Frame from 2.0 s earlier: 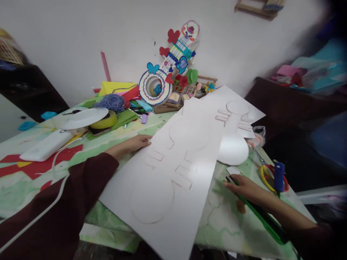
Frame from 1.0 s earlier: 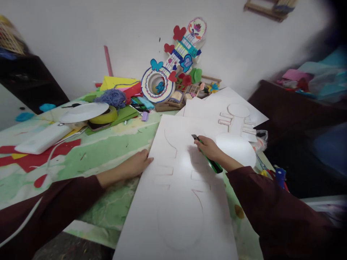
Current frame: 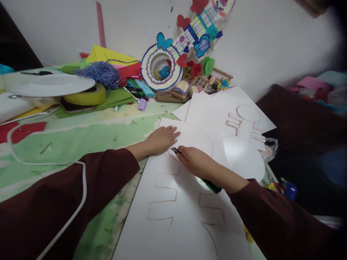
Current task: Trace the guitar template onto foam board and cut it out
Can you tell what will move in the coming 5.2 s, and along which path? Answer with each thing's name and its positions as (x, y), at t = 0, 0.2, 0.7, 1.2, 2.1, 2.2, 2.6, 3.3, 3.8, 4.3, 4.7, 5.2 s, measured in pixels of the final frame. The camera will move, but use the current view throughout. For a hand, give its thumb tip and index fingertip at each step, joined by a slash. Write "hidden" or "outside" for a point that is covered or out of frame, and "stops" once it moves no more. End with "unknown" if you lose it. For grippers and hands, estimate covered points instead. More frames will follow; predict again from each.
white foam board with traced guitar outline: (187, 194) (187, 194) (187, 194) (187, 194) (187, 194) (187, 194) (187, 194) (187, 194) (187, 194) (187, 194) (189, 190) (235, 180)
green and black utility knife: (198, 173) (195, 175) (196, 175) (199, 164) (201, 173) (202, 174) (208, 183) (213, 190) (213, 193) (239, 188) (278, 258) (333, 179)
left hand: (176, 141)/(180, 133) (176, 141)/(180, 133) (176, 141)/(180, 133) (174, 144)/(180, 134) (176, 141)/(180, 133) (177, 141)/(180, 133) (177, 141)/(180, 133) (176, 141)/(180, 133) (176, 141)/(180, 133) (176, 140)/(179, 133) (172, 134)/(168, 122) (152, 95)/(158, 103)
right hand: (179, 155)/(181, 159) (175, 155)/(177, 160) (176, 158)/(176, 162) (169, 153)/(171, 152) (178, 170)/(177, 164) (176, 171)/(178, 165) (180, 177)/(181, 173) (187, 184)/(185, 181) (184, 187)/(188, 182) (193, 162)/(205, 168) (237, 204)/(244, 211) (293, 160)/(301, 160)

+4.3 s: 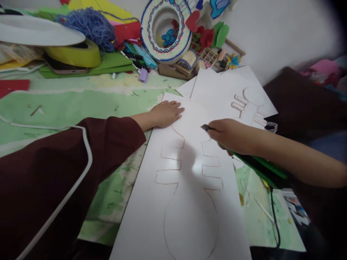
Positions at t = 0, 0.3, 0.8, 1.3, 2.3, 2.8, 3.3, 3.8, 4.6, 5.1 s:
white foam board with traced guitar outline: (191, 164) (193, 162) (243, 147) (192, 132) (184, 146) stops
green and black utility knife: (247, 158) (267, 214) (337, 152) (244, 105) (218, 190) (221, 193) (225, 192) (225, 193) (226, 183) (225, 190)
left hand: (181, 116)/(184, 110) (177, 110)/(173, 98) (159, 57)/(165, 69) unknown
right hand: (201, 136)/(213, 142) (236, 176)/(242, 181) (302, 135)/(310, 135) (234, 105)/(232, 103) (200, 159)/(201, 165) (196, 159)/(197, 167) (198, 161)/(198, 167) (198, 160)/(199, 169) (198, 162)/(195, 164) (201, 166)/(198, 170)

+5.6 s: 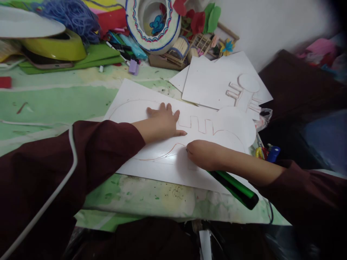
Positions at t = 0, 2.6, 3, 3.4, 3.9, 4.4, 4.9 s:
white foam board with traced guitar outline: (180, 137) (180, 137) (180, 137) (180, 137) (179, 135) (190, 133) outside
green and black utility knife: (223, 178) hidden hidden (262, 230) (256, 201) (298, 194) outside
left hand: (187, 133)/(178, 111) (187, 133)/(179, 111) (187, 133)/(179, 111) (186, 129)/(175, 109) (184, 128)/(176, 106) (192, 174)/(203, 139) outside

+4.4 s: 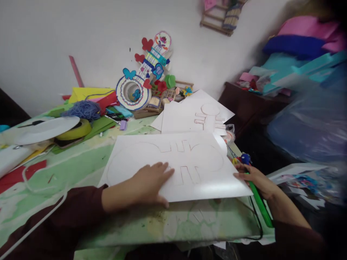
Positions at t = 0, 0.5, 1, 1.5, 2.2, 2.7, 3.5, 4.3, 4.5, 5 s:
white foam board with traced guitar outline: (171, 162) (203, 53) (165, 125) (171, 141) (171, 153) (164, 144) (159, 142) (160, 143) (159, 143) (159, 141)
green and black utility knife: (256, 194) (245, 158) (215, 154) (188, 144) (183, 159) (175, 155) (172, 153) (173, 158) (174, 158) (179, 168)
left hand: (167, 197)/(173, 166) (138, 112)/(143, 108) (139, 122)/(140, 119) (150, 146)/(149, 140) (156, 158)/(155, 151) (154, 155)/(154, 149) (156, 154)/(155, 148) (156, 155)/(156, 148) (156, 155)/(156, 149) (156, 155)/(159, 151)
right hand: (232, 174)/(233, 168) (249, 125)/(241, 133) (224, 129)/(224, 131) (180, 141)/(179, 145) (176, 148)/(173, 148) (168, 147)/(169, 151) (168, 145)/(168, 149) (171, 152)/(169, 153) (172, 154)/(169, 152) (169, 154)/(168, 155)

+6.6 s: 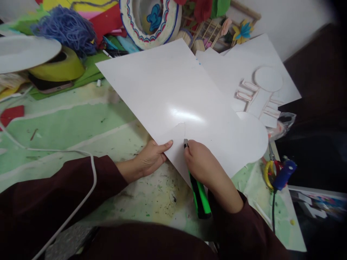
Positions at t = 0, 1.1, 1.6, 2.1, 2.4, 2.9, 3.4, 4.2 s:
white foam board with traced guitar outline: (178, 112) (185, 124) (190, 135) (190, 135) (190, 132) (190, 132) (190, 131) (193, 133)
green and black utility knife: (196, 184) (215, 163) (219, 128) (210, 123) (210, 124) (205, 123) (205, 122) (214, 122)
right hand: (188, 150)/(186, 155) (204, 152)/(205, 159) (207, 134)/(195, 135) (197, 131)/(187, 133) (198, 129)/(188, 131) (189, 130)/(181, 132) (188, 130)/(181, 133) (201, 129)/(190, 132)

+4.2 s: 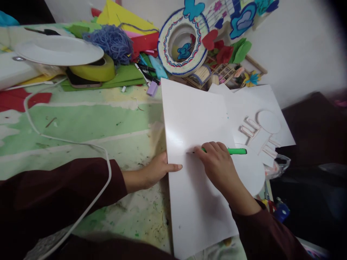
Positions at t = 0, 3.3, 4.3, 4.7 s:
white foam board with traced guitar outline: (202, 157) (311, 139) (252, 84) (273, 66)
green and black utility knife: (221, 151) hidden (274, 180) (266, 183)
left hand: (184, 166)/(187, 152) (215, 121)/(234, 118) (205, 90)/(205, 73) (227, 128)/(221, 111)

